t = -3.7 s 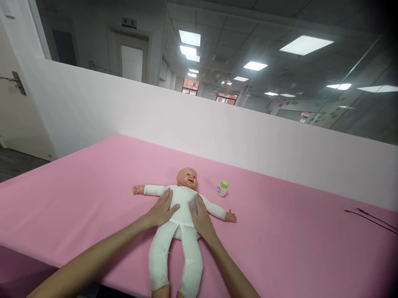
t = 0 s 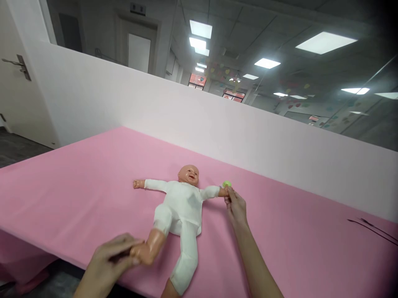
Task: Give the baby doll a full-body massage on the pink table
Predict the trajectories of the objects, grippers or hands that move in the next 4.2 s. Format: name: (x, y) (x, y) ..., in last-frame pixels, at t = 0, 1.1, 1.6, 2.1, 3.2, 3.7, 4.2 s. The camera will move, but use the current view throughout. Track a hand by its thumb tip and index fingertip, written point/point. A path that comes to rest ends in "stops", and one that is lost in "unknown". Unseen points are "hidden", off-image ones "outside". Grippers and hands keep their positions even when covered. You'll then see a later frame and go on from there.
left hand: (142, 254)/(144, 249) (158, 227)/(159, 226) (147, 251)/(148, 246) (156, 234)/(157, 230) (163, 218)/(163, 216) (149, 261)/(151, 252) (162, 225)/(161, 221)
right hand: (226, 187)/(224, 191) (217, 189)/(216, 194) (227, 186)/(225, 193) (219, 186)/(218, 191) (206, 195)/(207, 198) (227, 188)/(226, 197) (215, 190)/(214, 194)

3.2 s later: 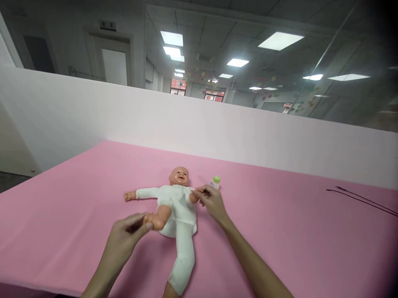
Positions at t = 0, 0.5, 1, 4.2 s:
left hand: (154, 222)/(155, 221) (146, 268)/(148, 260) (154, 230)/(154, 226) (147, 176)/(144, 177)
right hand: (195, 192)/(196, 195) (215, 182)/(216, 191) (202, 186)/(202, 190) unknown

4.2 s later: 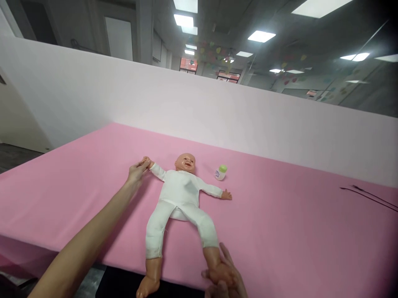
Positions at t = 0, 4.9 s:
left hand: (152, 160)/(149, 161) (163, 168)/(161, 170)

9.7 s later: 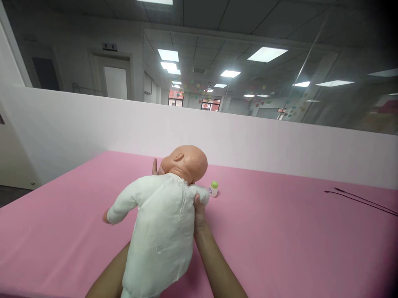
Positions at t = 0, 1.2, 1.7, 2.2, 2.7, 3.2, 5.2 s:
baby doll in white suit: (162, 240) (178, 226) (178, 224) stops
right hand: (197, 191)/(178, 184) (189, 192)/(188, 185) (187, 196)/(185, 192) unknown

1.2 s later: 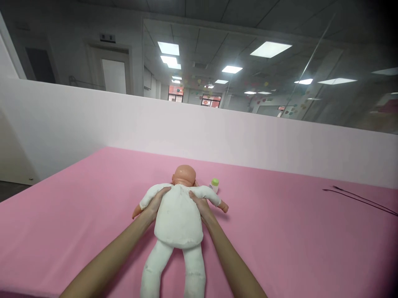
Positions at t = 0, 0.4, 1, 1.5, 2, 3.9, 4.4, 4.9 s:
right hand: (190, 190)/(189, 182) (189, 193)/(186, 190) unknown

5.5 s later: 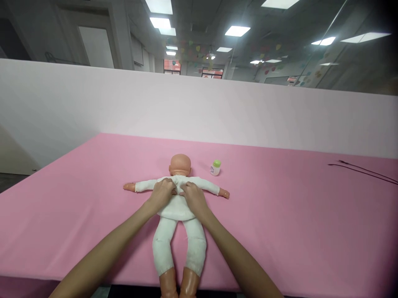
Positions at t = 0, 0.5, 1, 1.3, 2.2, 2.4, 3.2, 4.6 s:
left hand: (173, 189)/(173, 195) (170, 192)/(170, 199) (173, 196)/(174, 202) (172, 203)/(175, 207) (172, 186)/(172, 189) (172, 179)/(172, 180) (176, 190)/(177, 193) (175, 205)/(176, 207)
right hand: (182, 191)/(181, 194) (186, 195)/(183, 199) (185, 197)/(185, 204) (184, 201)/(182, 208) (186, 190)/(185, 193) (185, 180)/(185, 180) (185, 189)/(183, 195) (192, 205)/(191, 207)

